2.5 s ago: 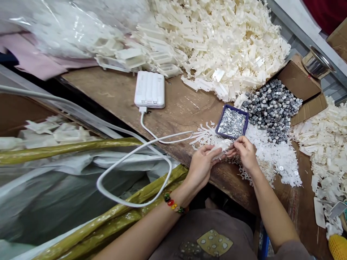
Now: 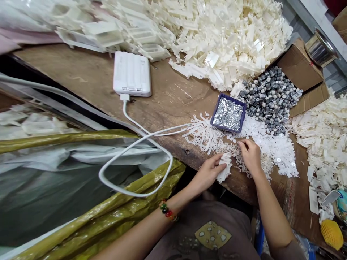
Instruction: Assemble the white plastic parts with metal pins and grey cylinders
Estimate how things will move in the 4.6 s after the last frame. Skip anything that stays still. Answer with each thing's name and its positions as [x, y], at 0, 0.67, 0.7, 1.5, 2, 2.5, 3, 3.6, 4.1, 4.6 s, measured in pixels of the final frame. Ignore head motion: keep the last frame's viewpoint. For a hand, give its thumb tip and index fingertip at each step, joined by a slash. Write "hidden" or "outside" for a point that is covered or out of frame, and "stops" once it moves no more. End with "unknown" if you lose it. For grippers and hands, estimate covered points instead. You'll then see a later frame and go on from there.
white plastic housing: [224, 167] [225, 168] [225, 167] [234, 168] [232, 177] [242, 171] [242, 166] stops
left hand: [228, 165]/[230, 157] [229, 168]/[231, 161] [230, 168]/[231, 161] [237, 169]/[237, 159] [236, 177]/[238, 169] [246, 172]/[245, 162] [245, 167]/[247, 156] stops
right hand: [237, 144]/[235, 146] [232, 162]/[230, 164] [235, 159]/[232, 161] [243, 156]/[245, 160] [257, 152]/[256, 157] [275, 136]/[273, 136] [255, 152]/[254, 152] [249, 159]/[250, 161] [246, 155]/[246, 156] [274, 106]/[274, 104]

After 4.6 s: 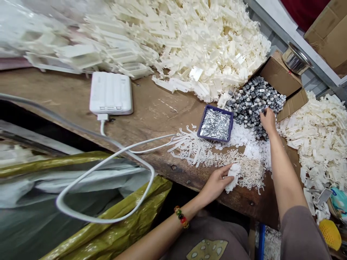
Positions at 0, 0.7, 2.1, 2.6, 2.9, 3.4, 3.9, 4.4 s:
white plastic housing: [233, 176] [234, 158] [243, 171] [241, 173] [240, 172] [240, 173] [243, 174] [239, 174]
grey cylinder: [264, 112] [260, 132] hidden hidden [245, 173] [244, 174] [247, 176] [244, 174]
white plastic cover: hidden hidden hidden hidden hidden hidden [303, 180] [250, 167]
left hand: [235, 178]/[238, 164] [237, 163]/[238, 148] [251, 174]/[249, 165] [249, 176]/[247, 165] [249, 175]/[246, 164] [245, 172]/[245, 165] [247, 176]/[247, 166] [244, 175]/[244, 161]
right hand: [261, 113]/[262, 111] [260, 134]/[259, 130] [301, 166]/[305, 166] [299, 166]/[298, 165] [303, 169]/[302, 168] [284, 162]/[282, 160] [305, 171]/[306, 172] [256, 176]/[251, 167]

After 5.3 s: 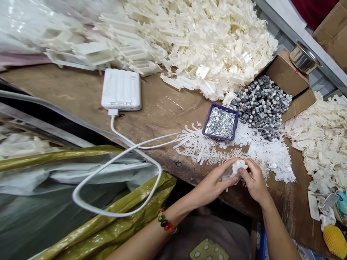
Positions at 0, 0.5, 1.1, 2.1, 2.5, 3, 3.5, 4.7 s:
white plastic housing: [237, 171] [239, 172] [229, 171] [224, 176] [225, 173] [224, 176] [219, 171] hidden
white plastic cover: [239, 167] [241, 170] [232, 167] [225, 173] [227, 170] [225, 171] [220, 166] hidden
left hand: [237, 177]/[241, 160] [237, 179]/[242, 163] [233, 177]/[236, 157] [226, 178]/[234, 158] [229, 180]/[232, 158] [225, 182]/[232, 160] [219, 179]/[225, 163] unknown
right hand: [240, 169]/[239, 169] [239, 173]/[239, 173] [232, 167]/[237, 172] [231, 164]/[235, 169] [228, 166]/[232, 170] [224, 170]/[230, 175] [221, 175]/[223, 174] [207, 91]/[208, 90]

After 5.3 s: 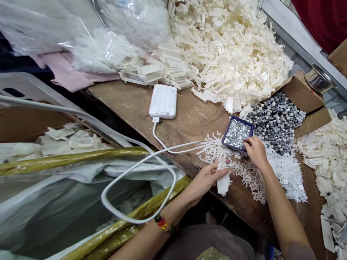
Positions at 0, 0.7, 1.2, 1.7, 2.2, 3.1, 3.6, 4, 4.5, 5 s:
white plastic housing: [223, 178] [235, 184] stops
left hand: [231, 170]/[232, 163] [242, 179]/[244, 176] [242, 179]/[242, 175] [242, 180]/[243, 174] [242, 180]/[241, 177] [241, 180]/[242, 175] [240, 180]/[240, 175] [239, 179]/[240, 174] stops
right hand: [243, 145]/[241, 145] [241, 138]/[239, 139] [243, 136]/[245, 138] [245, 167]/[246, 169] [244, 171]/[242, 176] [243, 173]/[242, 178] [243, 173]/[242, 178] [244, 170]/[242, 177] [246, 164]/[245, 166] [244, 175]/[242, 176]

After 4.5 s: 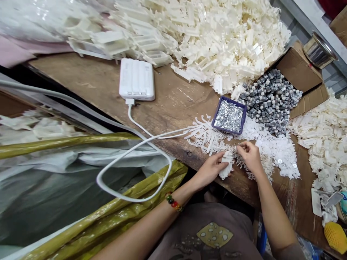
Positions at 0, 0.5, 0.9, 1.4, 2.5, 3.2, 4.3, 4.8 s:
white plastic housing: [226, 165] [226, 165] [226, 165] [226, 166] [236, 170] [240, 167] [248, 174] [249, 176]
left hand: [231, 164]/[233, 154] [232, 163]/[232, 155] [231, 163]/[231, 155] [233, 165]/[233, 155] [241, 171]/[240, 164] [245, 169]/[244, 156] [254, 175]/[253, 164] [255, 178]/[253, 164]
right hand: [237, 147]/[236, 150] [235, 158]/[233, 159] [235, 158]/[232, 159] [245, 147]/[242, 149] [257, 152]/[254, 154] [253, 150]/[251, 152] [280, 166]/[278, 164] [277, 165]/[277, 162]

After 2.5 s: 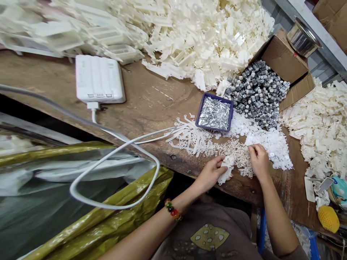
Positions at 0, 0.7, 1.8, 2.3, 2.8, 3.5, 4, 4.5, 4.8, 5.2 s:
white plastic housing: [226, 170] [230, 166] [239, 172] [240, 174] [241, 172] [236, 167] [231, 153] [232, 151] [233, 153] [233, 157]
grey cylinder: hidden hidden hidden hidden hidden hidden [255, 128] [240, 154] [240, 154] [238, 158]
left hand: [231, 169]/[230, 162] [234, 167]/[234, 154] [245, 172]/[244, 161] [246, 175]/[244, 161] [246, 173]/[246, 160] [240, 166]/[242, 155] [235, 156]/[235, 142] [236, 154]/[232, 141] [236, 156]/[232, 143] [239, 158]/[237, 149]
right hand: [247, 149]/[244, 151] [242, 147]/[241, 149] [272, 160]/[271, 158] [270, 159]/[269, 156] [273, 158]/[270, 158] [249, 150]/[245, 149] [250, 130]/[246, 126] [236, 155]/[241, 156] [237, 154]/[240, 159] [281, 138]/[276, 143]

